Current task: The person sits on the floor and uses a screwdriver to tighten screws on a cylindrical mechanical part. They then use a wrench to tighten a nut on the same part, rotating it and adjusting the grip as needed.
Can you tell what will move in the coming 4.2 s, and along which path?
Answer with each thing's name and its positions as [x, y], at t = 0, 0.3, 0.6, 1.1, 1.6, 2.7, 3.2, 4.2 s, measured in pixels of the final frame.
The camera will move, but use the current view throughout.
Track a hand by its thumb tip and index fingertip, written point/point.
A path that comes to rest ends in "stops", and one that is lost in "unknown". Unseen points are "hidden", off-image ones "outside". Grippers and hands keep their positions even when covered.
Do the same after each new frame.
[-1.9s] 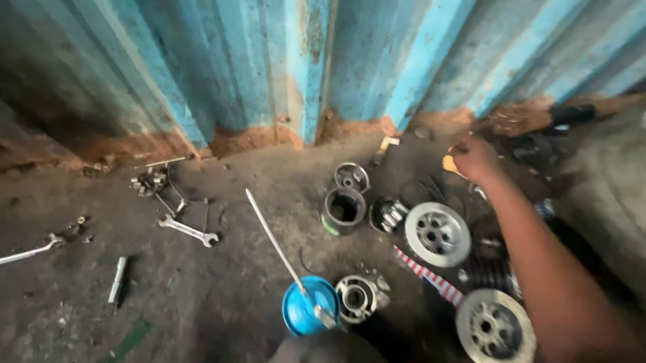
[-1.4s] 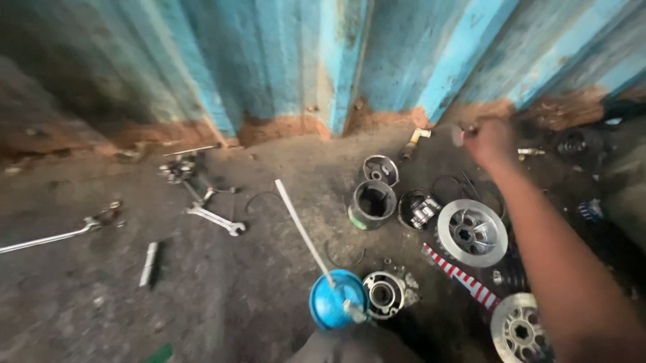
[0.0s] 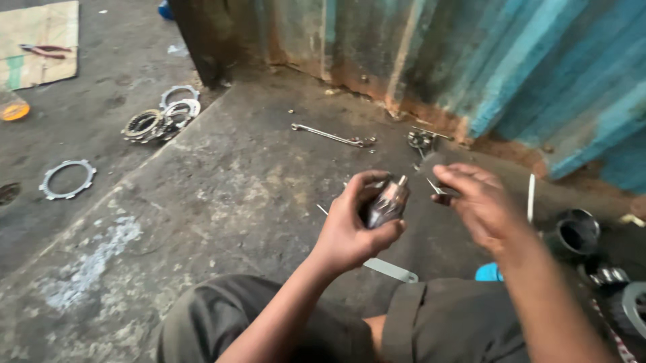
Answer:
cylindrical metal motor armature: [387, 203] [368, 214] [368, 233] [359, 219] [347, 216] [338, 214] [353, 222] [361, 207]
small gray sandpaper piece: [434, 167] [398, 172] [384, 180] [369, 187] [371, 177] [347, 193] hidden hidden
left hand: [399, 224]/[377, 170] [378, 232]/[353, 174] [378, 257]/[365, 180] [371, 240]/[362, 192] [359, 232]/[357, 187] [352, 229]/[335, 195] [352, 224]/[347, 203] [350, 220]/[360, 184]
right hand: [444, 170]/[438, 173] [401, 182]/[406, 183] [387, 180]/[390, 179] [382, 198]/[379, 190] [385, 195]/[386, 185] [357, 213]/[348, 192] [358, 183]/[346, 198] [371, 186]/[363, 192]

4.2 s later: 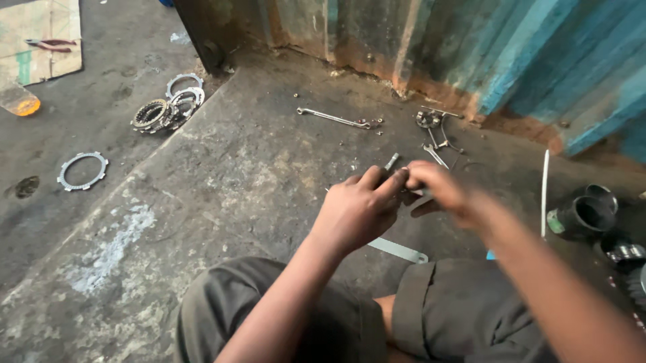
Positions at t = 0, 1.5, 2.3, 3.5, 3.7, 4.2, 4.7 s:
cylindrical metal motor armature: [400, 194] [376, 174] [397, 188] [410, 233] [416, 230] [401, 199] [422, 205]
small gray sandpaper piece: hidden [396, 154] [404, 162] [439, 182] [448, 187] [456, 185] [465, 182]
left hand: [391, 205]/[405, 169] [395, 166]/[386, 152] [405, 210]/[395, 162] [406, 266]/[417, 254] [423, 259]/[423, 241] [408, 218]/[392, 195] [441, 229]/[423, 197]
right hand: [410, 174]/[400, 180] [406, 168]/[398, 157] [411, 145]/[406, 165] [431, 184]/[440, 202] [424, 178]/[440, 190] [418, 162]/[422, 179] [448, 168]/[458, 180]

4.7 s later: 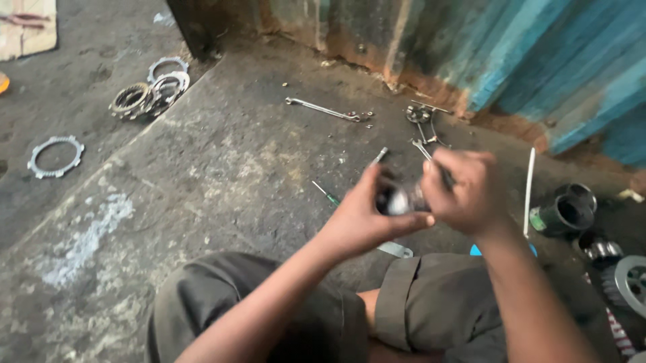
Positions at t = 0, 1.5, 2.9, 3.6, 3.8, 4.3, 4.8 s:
cylindrical metal motor armature: [401, 202] [365, 238] [383, 202] [401, 191] [388, 210] [403, 219] [371, 197]
small gray sandpaper piece: [444, 178] hidden hidden hidden hidden [441, 173] [401, 172]
left hand: [420, 227]/[402, 193] [356, 256]/[388, 255] [383, 221]/[375, 188] [411, 224]/[389, 170] [401, 233]/[383, 202] [396, 252]/[415, 241] [391, 221]/[366, 201]
right hand: [427, 164]/[437, 176] [372, 199]/[385, 207] [395, 168]/[398, 180] [421, 156]/[419, 170] [407, 167]/[408, 181] [471, 147]/[446, 159] [404, 155]/[395, 166]

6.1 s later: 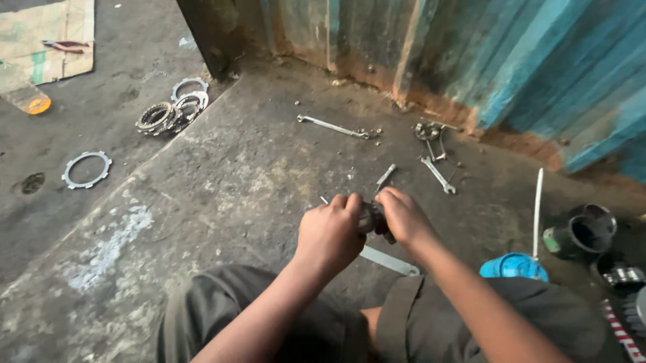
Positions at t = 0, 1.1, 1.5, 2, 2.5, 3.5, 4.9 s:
cylindrical metal motor armature: [366, 217] [363, 211] [360, 211] [365, 195] [374, 204] [369, 217] [387, 245]
small gray sandpaper piece: [380, 216] [380, 201] [381, 207] [418, 173] [394, 200] hidden [407, 215]
left hand: [354, 231]/[352, 208] [347, 223]/[348, 202] [345, 221]/[347, 200] [351, 199]/[351, 181] [362, 202]/[368, 187] [370, 234]/[366, 193] [384, 271]/[404, 245]
right hand: [379, 193]/[374, 206] [378, 185]/[369, 195] [386, 180]/[372, 194] [458, 155]/[422, 165] [406, 192]/[391, 191] [393, 182]/[399, 201] [417, 198]/[411, 206]

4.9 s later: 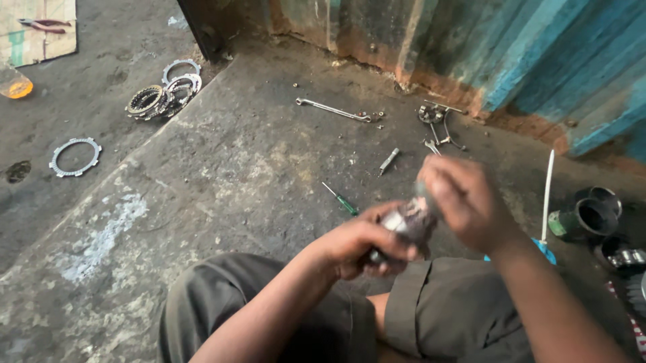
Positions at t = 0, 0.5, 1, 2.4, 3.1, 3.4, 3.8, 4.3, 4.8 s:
cylindrical metal motor armature: [403, 226] [391, 196] [371, 189] [340, 203] [324, 182] [335, 189] [342, 197] stops
small gray sandpaper piece: [424, 194] [422, 162] [388, 163] [347, 201] [342, 194] [347, 189] [355, 182] [353, 198] [347, 209]
green-handled screwdriver: [342, 201] [342, 201] [342, 201] hidden hidden [374, 175] [387, 183] stops
left hand: [401, 253]/[420, 225] [405, 211]/[401, 190] [384, 186]/[385, 187] [338, 203]/[328, 188] [324, 185]/[310, 180] [328, 192]/[323, 186] [336, 202]/[327, 192] [344, 206]/[330, 191] [334, 204]/[332, 191]
right hand: [436, 175]/[428, 184] [460, 131]/[422, 151] [411, 178]/[397, 158] [355, 202]/[347, 183] [349, 208]/[356, 192] [378, 190]/[390, 189] [362, 187]/[369, 184] [350, 204]/[361, 183] [361, 210]/[346, 187]

